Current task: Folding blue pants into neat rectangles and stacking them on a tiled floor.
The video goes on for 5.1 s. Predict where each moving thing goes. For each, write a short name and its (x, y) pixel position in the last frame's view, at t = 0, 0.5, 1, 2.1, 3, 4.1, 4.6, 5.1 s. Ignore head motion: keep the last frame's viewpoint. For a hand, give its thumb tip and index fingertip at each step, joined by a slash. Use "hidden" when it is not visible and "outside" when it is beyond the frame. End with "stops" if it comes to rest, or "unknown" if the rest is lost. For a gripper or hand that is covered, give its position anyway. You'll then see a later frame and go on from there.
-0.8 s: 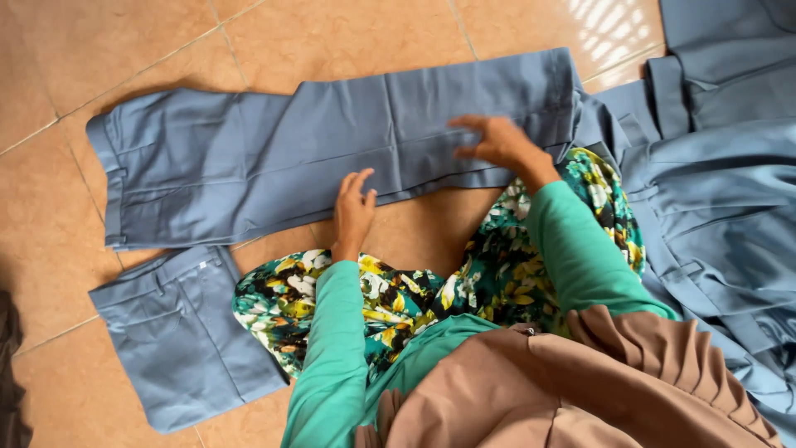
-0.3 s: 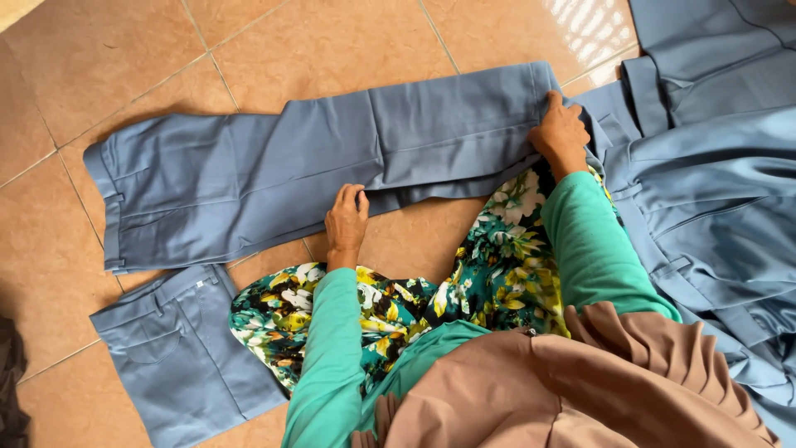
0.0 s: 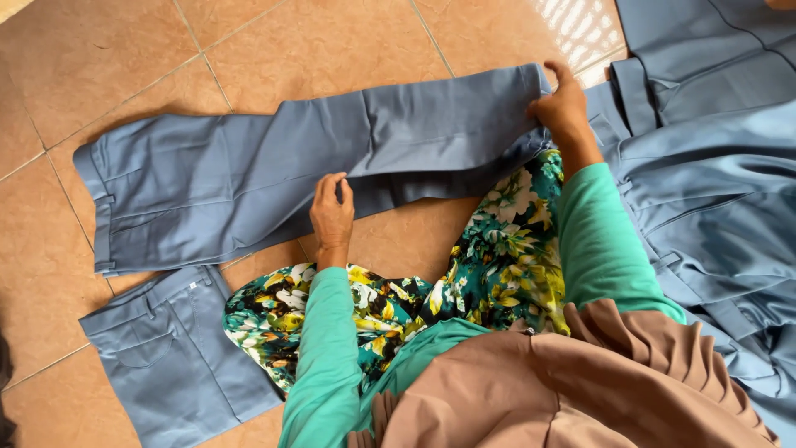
blue pants: (317, 162) (323, 169) (361, 150) (316, 152) (382, 131) (372, 151) (342, 181) (332, 153)
left hand: (341, 183)/(343, 176) (370, 217)/(367, 208) (385, 211)/(384, 207) (342, 191)/(337, 199) (445, 170)/(444, 159) (350, 218)/(318, 222) (313, 239)/(316, 231) (350, 162)/(355, 145)
right hand: (536, 116)/(544, 66) (536, 136)/(558, 115) (583, 55)/(590, 42) (422, 112)/(430, 91) (425, 83)/(426, 36) (416, 234)/(408, 176) (422, 226)/(394, 190) (393, 195)/(400, 188)

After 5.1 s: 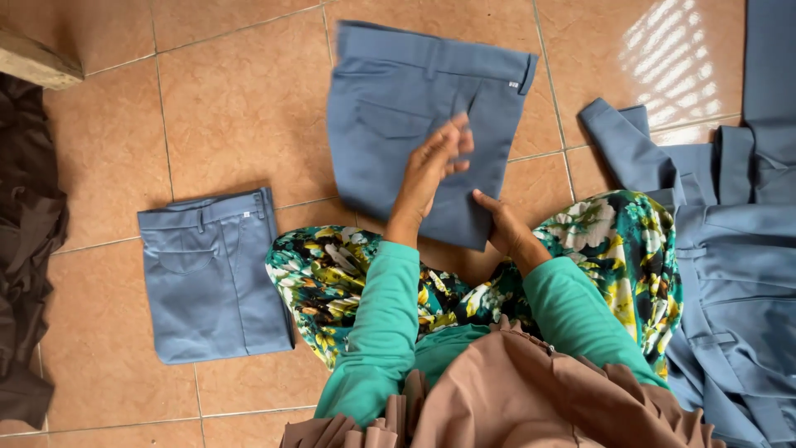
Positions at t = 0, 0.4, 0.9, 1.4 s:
blue pants: (425, 128) (434, 140) (439, 152) (349, 201)
left hand: (451, 139)/(456, 126) (429, 202)/(445, 230) (416, 200)/(411, 204) (284, 238)/(281, 233)
right hand: (467, 187)/(471, 183) (473, 200)/(480, 192) (493, 181)/(493, 186) (409, 125)/(412, 123)

